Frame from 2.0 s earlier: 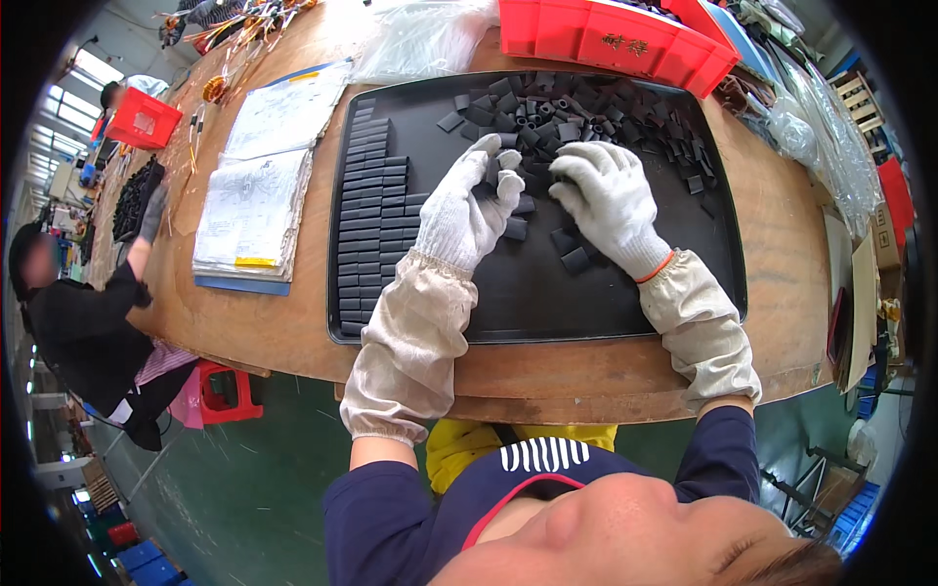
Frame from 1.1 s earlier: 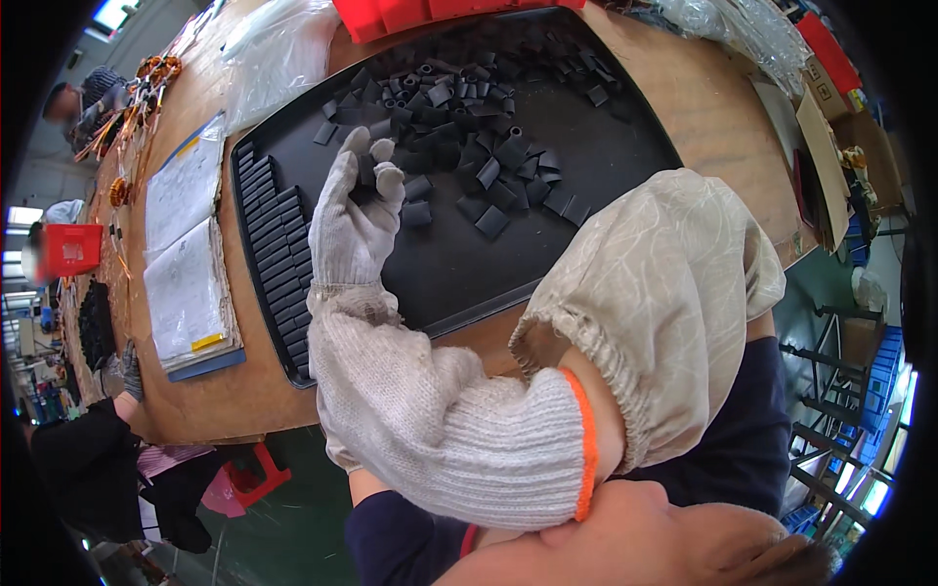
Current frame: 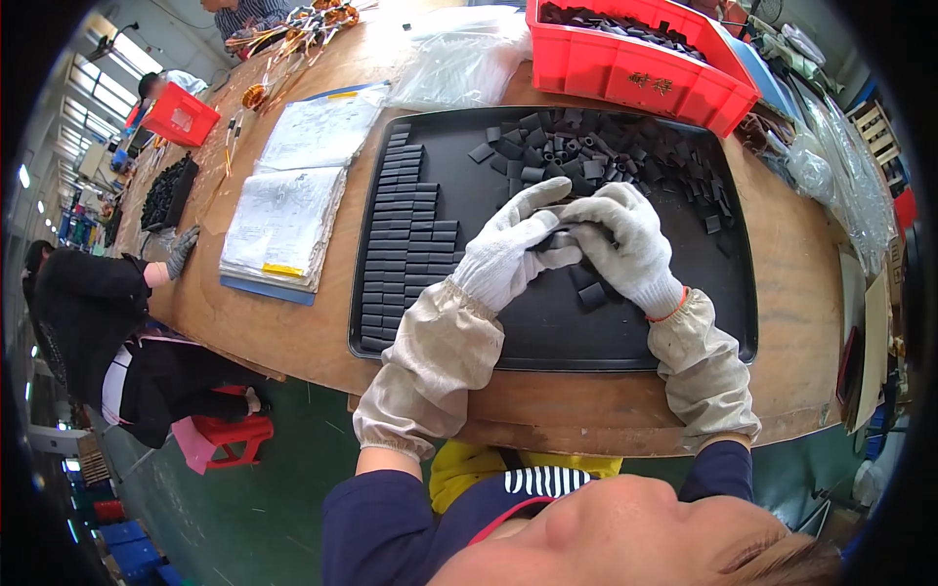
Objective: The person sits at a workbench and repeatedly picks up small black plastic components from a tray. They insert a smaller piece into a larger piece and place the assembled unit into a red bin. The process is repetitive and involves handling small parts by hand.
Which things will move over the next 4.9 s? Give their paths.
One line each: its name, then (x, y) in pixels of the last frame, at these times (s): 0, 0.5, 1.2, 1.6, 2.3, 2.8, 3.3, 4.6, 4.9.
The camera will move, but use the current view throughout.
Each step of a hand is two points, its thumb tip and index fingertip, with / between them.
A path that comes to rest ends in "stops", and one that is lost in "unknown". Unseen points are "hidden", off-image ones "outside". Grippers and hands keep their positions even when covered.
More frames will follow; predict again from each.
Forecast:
black plastic sleeve: (558, 212) (575, 210) hidden hidden hidden (596, 192) (584, 199) hidden hidden
left hand: (547, 208)/(563, 189) (577, 222)/(574, 211) (579, 213)/(578, 202) (577, 215)/(579, 200) (567, 214)/(574, 202) (585, 215)/(587, 203) (579, 216)/(582, 207) (450, 212)/(432, 198) (480, 190)/(491, 177)
right hand: (576, 231)/(571, 213) (596, 225)/(578, 210) (602, 196)/(587, 168) (615, 182)/(613, 163) (590, 206)/(592, 193) (615, 189)/(611, 180) (599, 197)/(593, 191) (580, 207)/(580, 190) (581, 209)/(579, 194)

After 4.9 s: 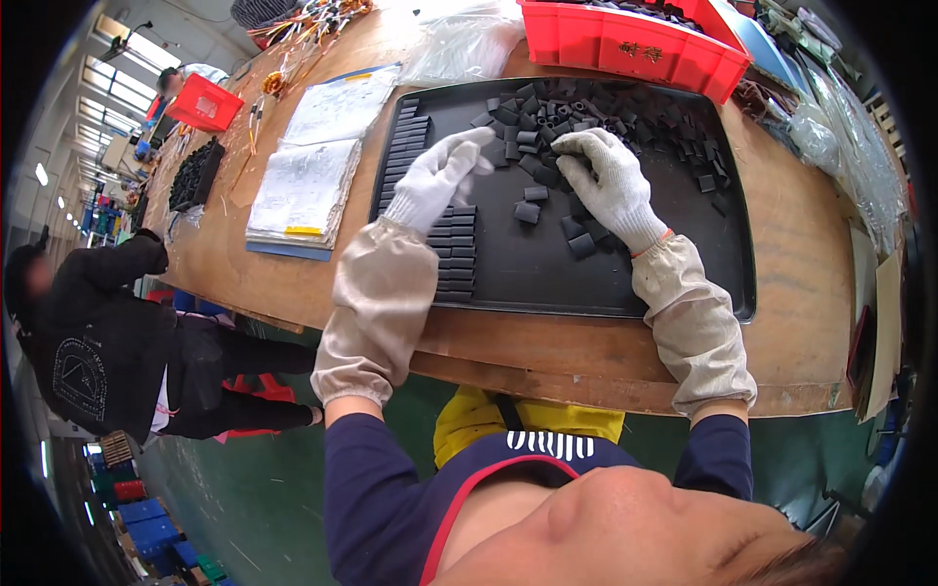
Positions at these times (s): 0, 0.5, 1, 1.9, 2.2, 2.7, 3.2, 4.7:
small black plastic insert: hidden hidden hidden (614, 136) (565, 167) (564, 170) hidden hidden
left hand: (471, 150)/(484, 140) (525, 152)/(553, 156) (537, 171)/(555, 182) (537, 168)/(547, 169) (548, 178)/(553, 172) (553, 180)/(558, 178) (555, 178)/(559, 181) (583, 233)/(590, 251)
right hand: (565, 164)/(562, 149) (547, 196)/(542, 169) (566, 174)/(563, 160) (618, 141)/(615, 129) (573, 170)/(568, 157) (574, 171)/(570, 159) (572, 188)/(565, 167) (555, 230)/(545, 213)

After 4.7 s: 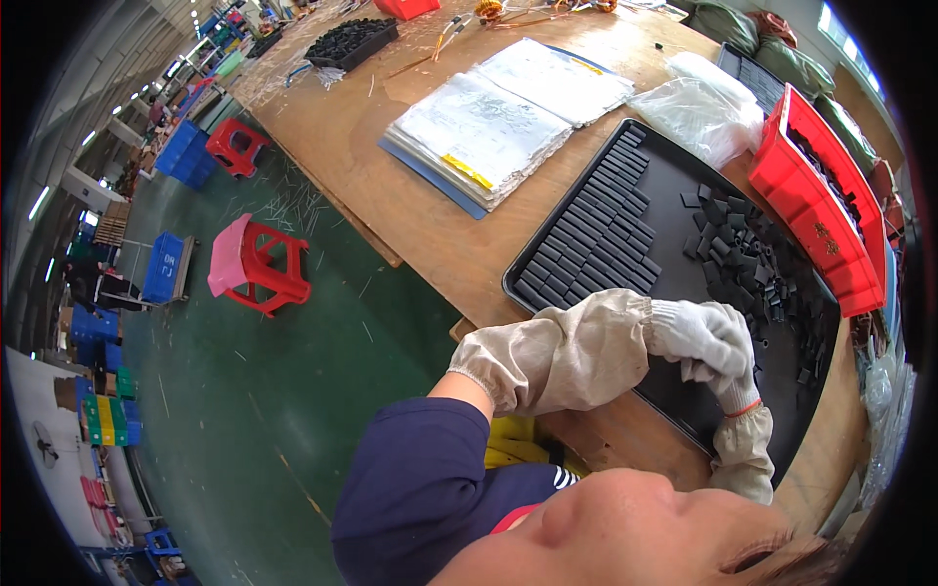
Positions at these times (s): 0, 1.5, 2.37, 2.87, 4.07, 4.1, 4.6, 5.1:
handful of small black plastic parts: hidden (698, 285) hidden hidden hidden hidden hidden (665, 233)
black plastic sleeve: hidden (728, 297) (727, 300) (727, 303) (729, 298) (732, 299) (732, 313) (669, 351)
small black plastic insert: hidden hidden hidden (780, 320) (737, 307) (739, 307) hidden hidden
left hand: (732, 370)/(723, 384) (725, 301)/(719, 288) (728, 296)/(723, 304) (726, 299)/(723, 302) (722, 298)/(717, 298) (724, 297)/(719, 298) (727, 311)/(722, 311) (685, 199)/(696, 208)
right hand: (692, 339)/(693, 319) (738, 313)/(742, 288) (784, 324)/(787, 311) (774, 327)/(785, 313) (736, 318)/(744, 298) (736, 320)/(745, 300) (729, 326)/(739, 308) (679, 363)/(680, 343)

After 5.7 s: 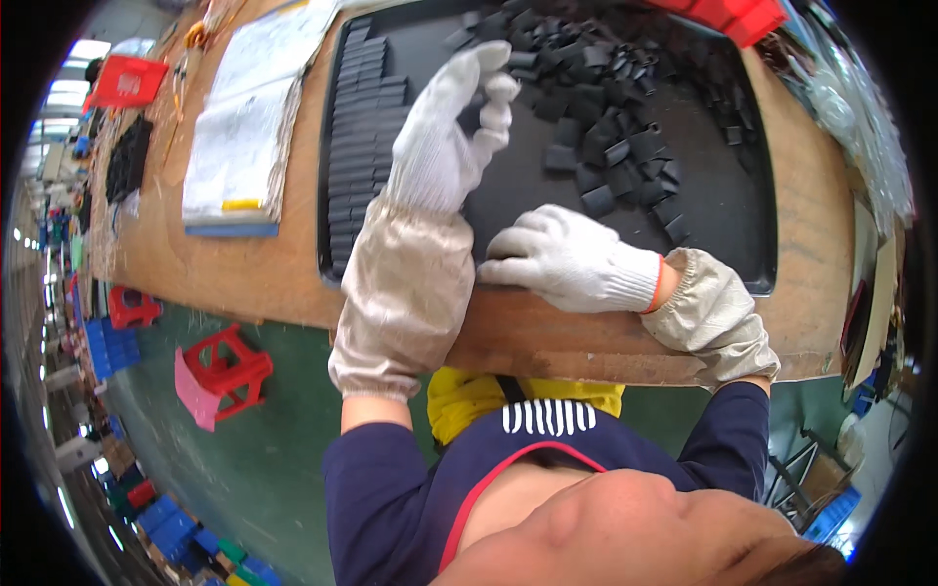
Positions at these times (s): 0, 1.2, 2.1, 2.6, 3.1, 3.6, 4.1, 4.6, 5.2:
handful of small black plastic parts: (472, 114) (526, 119) (540, 139) hidden hidden hidden hidden hidden (454, 109)
small black plastic insert: hidden hidden hidden hidden (607, 120) (591, 112) (579, 127) hidden hidden
left hand: (461, 70)/(498, 56) (508, 94)/(544, 85) (533, 109)/(562, 102) (569, 140)/(571, 132) (573, 142)/(573, 130) (562, 132)/(559, 120) (562, 136)/(563, 128) (555, 120)/(550, 108) (434, 61)/(481, 53)
right hand: (531, 272)/(495, 267) (647, 129)/(648, 103) (595, 128)/(591, 110) (595, 139)/(582, 122) (617, 114)/(602, 108) (604, 119)/(592, 104) (590, 142)/(584, 118) (582, 147)/(575, 120) (520, 262)/(493, 249)

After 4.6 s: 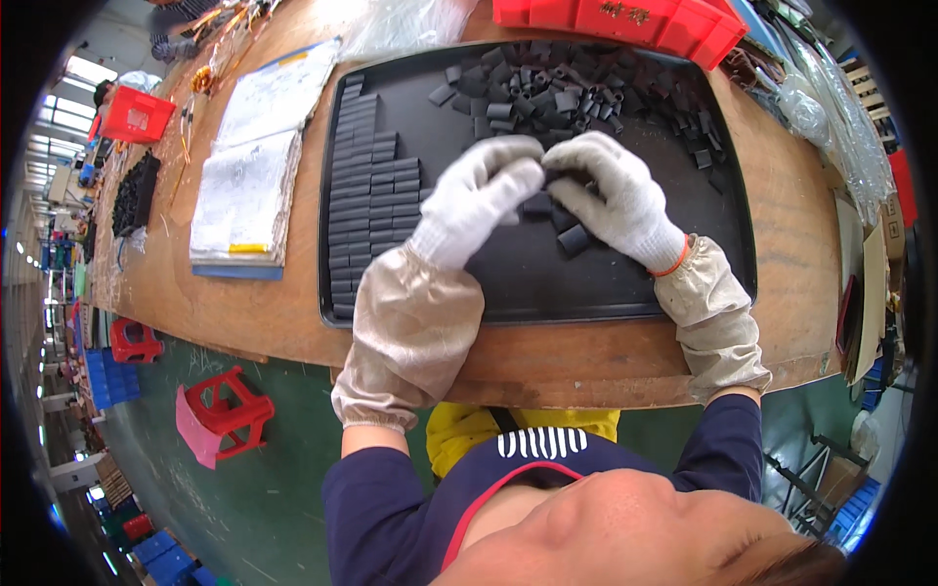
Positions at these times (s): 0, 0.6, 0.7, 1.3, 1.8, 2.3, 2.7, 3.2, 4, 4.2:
handful of small black plastic parts: hidden (441, 161) (449, 161) (518, 207) hidden hidden hidden hidden hidden hidden
black plastic sleeve: hidden hidden hidden hidden (545, 169) (553, 171) (541, 157) stops
left hand: (531, 167)/(529, 155) (422, 117)/(464, 107) (430, 117)/(474, 111) (501, 139)/(553, 160) (524, 161)/(545, 169) (529, 175)/(542, 162) (522, 166)/(534, 154) (519, 160)/(526, 150) (531, 166)/(535, 150) (530, 167)/(534, 151)
right hand: (558, 189)/(550, 165) (507, 301)/(482, 289) (510, 300)/(483, 290) (549, 194)/(541, 178) (561, 175)/(552, 162) (568, 158)/(565, 144) (629, 130)/(626, 120) (628, 129)/(632, 116) (643, 162)/(661, 147) (647, 167)/(664, 152)

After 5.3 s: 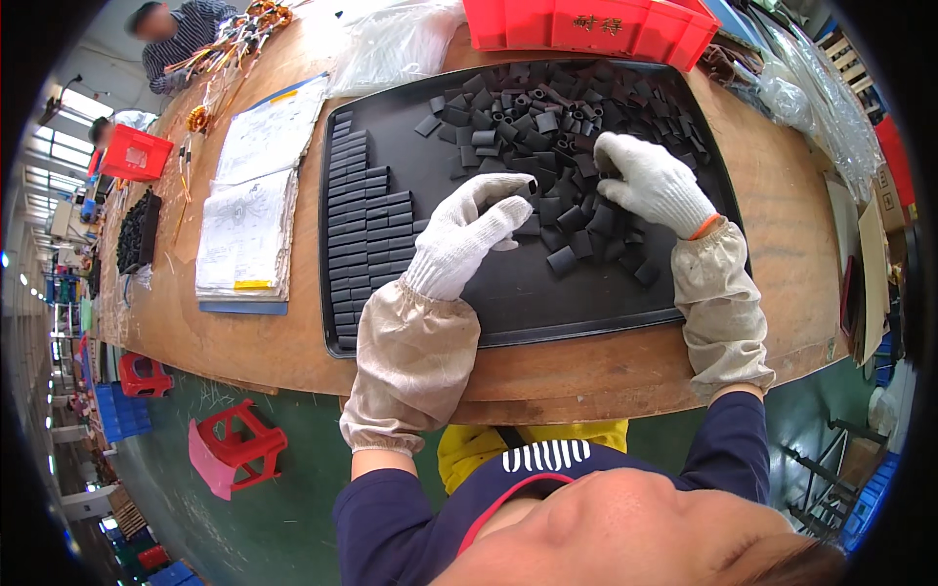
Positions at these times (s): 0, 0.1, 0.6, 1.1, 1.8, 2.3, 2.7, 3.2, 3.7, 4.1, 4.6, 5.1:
handful of small black plastic parts: hidden hidden hidden hidden (402, 195) (483, 199) (520, 235) hidden hidden hidden (519, 238) hidden
black plastic sleeve: (531, 186) (531, 192) (530, 196) (529, 196) (469, 295) hidden hidden hidden hidden hidden hidden hidden
small black plastic insert: (605, 171) (597, 156) (539, 192) hidden hidden hidden hidden hidden hidden hidden hidden hidden
black plastic sleeve: hidden hidden hidden hidden hidden hidden hidden hidden hidden hidden (556, 196) (528, 181)
left hand: (521, 201)/(525, 182) (522, 206)/(527, 187) (522, 206)/(527, 194) (518, 201)/(524, 196) (381, 149)/(425, 133) (438, 150)/(503, 158) (491, 164)/(545, 180) (533, 205)/(559, 182) (536, 211)/(562, 186) (543, 221)/(562, 190) (534, 209)/(549, 193) (515, 186)/(531, 185)
right hand: (603, 182)/(604, 161) (595, 174)/(596, 153) (550, 204)/(546, 182) (547, 210)/(540, 193) (494, 297)/(473, 286) (538, 217)/(520, 201) (535, 217)/(521, 197) (540, 209)/(537, 194) (549, 223)/(535, 203) (552, 222)/(544, 210) (576, 189)/(567, 181) (621, 153)/(620, 137)

